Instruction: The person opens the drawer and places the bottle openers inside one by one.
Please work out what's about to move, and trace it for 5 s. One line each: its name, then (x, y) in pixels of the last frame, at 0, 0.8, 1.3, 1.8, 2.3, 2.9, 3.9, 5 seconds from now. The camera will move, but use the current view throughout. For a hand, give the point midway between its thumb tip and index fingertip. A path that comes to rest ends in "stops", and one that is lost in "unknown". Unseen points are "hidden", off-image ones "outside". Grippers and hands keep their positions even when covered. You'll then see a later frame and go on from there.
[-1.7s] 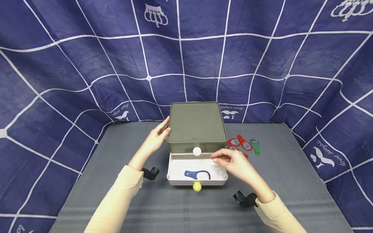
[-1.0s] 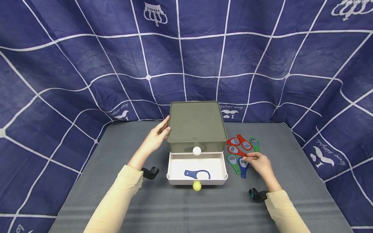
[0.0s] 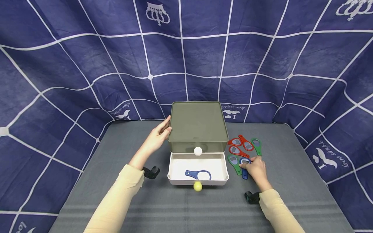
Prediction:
blue bottle opener: (245, 167) (246, 161) (227, 162) (204, 168) (198, 169) stops
right hand: (247, 165) (247, 158) (226, 157) (201, 165) (196, 167) (203, 165) (238, 161) (235, 168)

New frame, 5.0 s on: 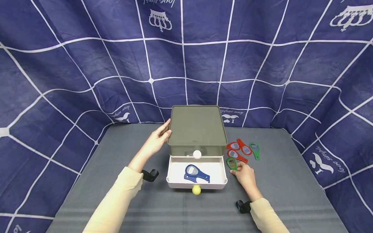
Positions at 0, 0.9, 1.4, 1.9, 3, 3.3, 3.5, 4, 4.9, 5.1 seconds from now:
white drawer with yellow knob: (196, 173) (196, 173) (196, 173) (196, 173) (196, 173) (196, 173) (196, 173) (197, 173) (197, 166) (197, 164)
green bottle opener: (234, 166) (228, 167) (206, 170) (199, 167) (201, 164) (201, 164) (201, 164) (201, 164) (201, 164) hidden
right hand: (234, 172) (229, 170) (206, 172) (199, 172) (202, 190) (196, 203) (195, 202) (193, 195) (195, 178) (195, 173)

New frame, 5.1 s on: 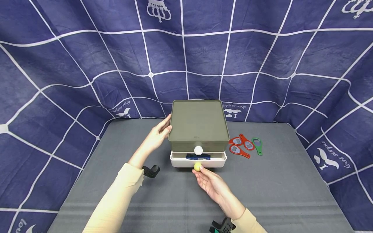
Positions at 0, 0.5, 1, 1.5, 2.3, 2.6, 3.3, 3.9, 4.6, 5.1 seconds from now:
yellow drawer with olive knob: hidden (198, 164) (198, 164) (198, 164) (198, 164) (198, 164) (197, 165) (197, 175) stops
right hand: (196, 170) (196, 163) (196, 163) (197, 175) (196, 171) (195, 170) (195, 172) (193, 188) (201, 198) (229, 180)

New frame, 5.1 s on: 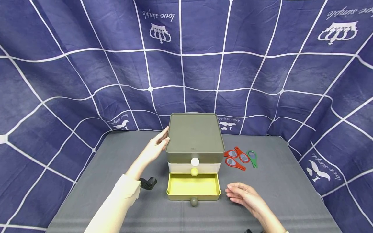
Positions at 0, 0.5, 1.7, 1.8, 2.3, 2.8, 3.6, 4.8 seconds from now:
red bottle opener: (234, 164) (234, 164) (233, 168) (233, 170) (221, 180) (203, 187) (195, 191) (195, 191)
right hand: (226, 190) (237, 165) (236, 174) (235, 176) (223, 185) (204, 191) (198, 190) (255, 162)

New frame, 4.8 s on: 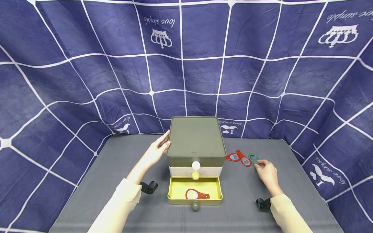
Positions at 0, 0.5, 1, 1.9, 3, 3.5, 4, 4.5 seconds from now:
green bottle opener: (254, 160) (254, 161) (256, 162) (239, 174) (192, 188) (190, 187) stops
right hand: (258, 165) (258, 167) (259, 170) (241, 184) (194, 194) (200, 189) (225, 176) (246, 162)

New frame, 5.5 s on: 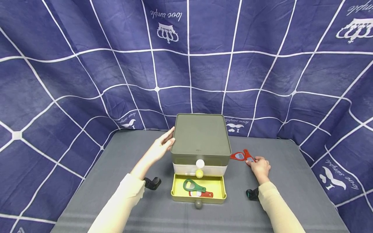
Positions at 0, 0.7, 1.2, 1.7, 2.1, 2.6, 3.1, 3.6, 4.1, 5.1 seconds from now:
red bottle opener: (249, 158) (252, 165) (245, 181) (218, 188) (203, 188) (192, 190) stops
right hand: (252, 162) (257, 166) (247, 180) (220, 187) (204, 187) (192, 189) (204, 188) (233, 176) (245, 160) (240, 156)

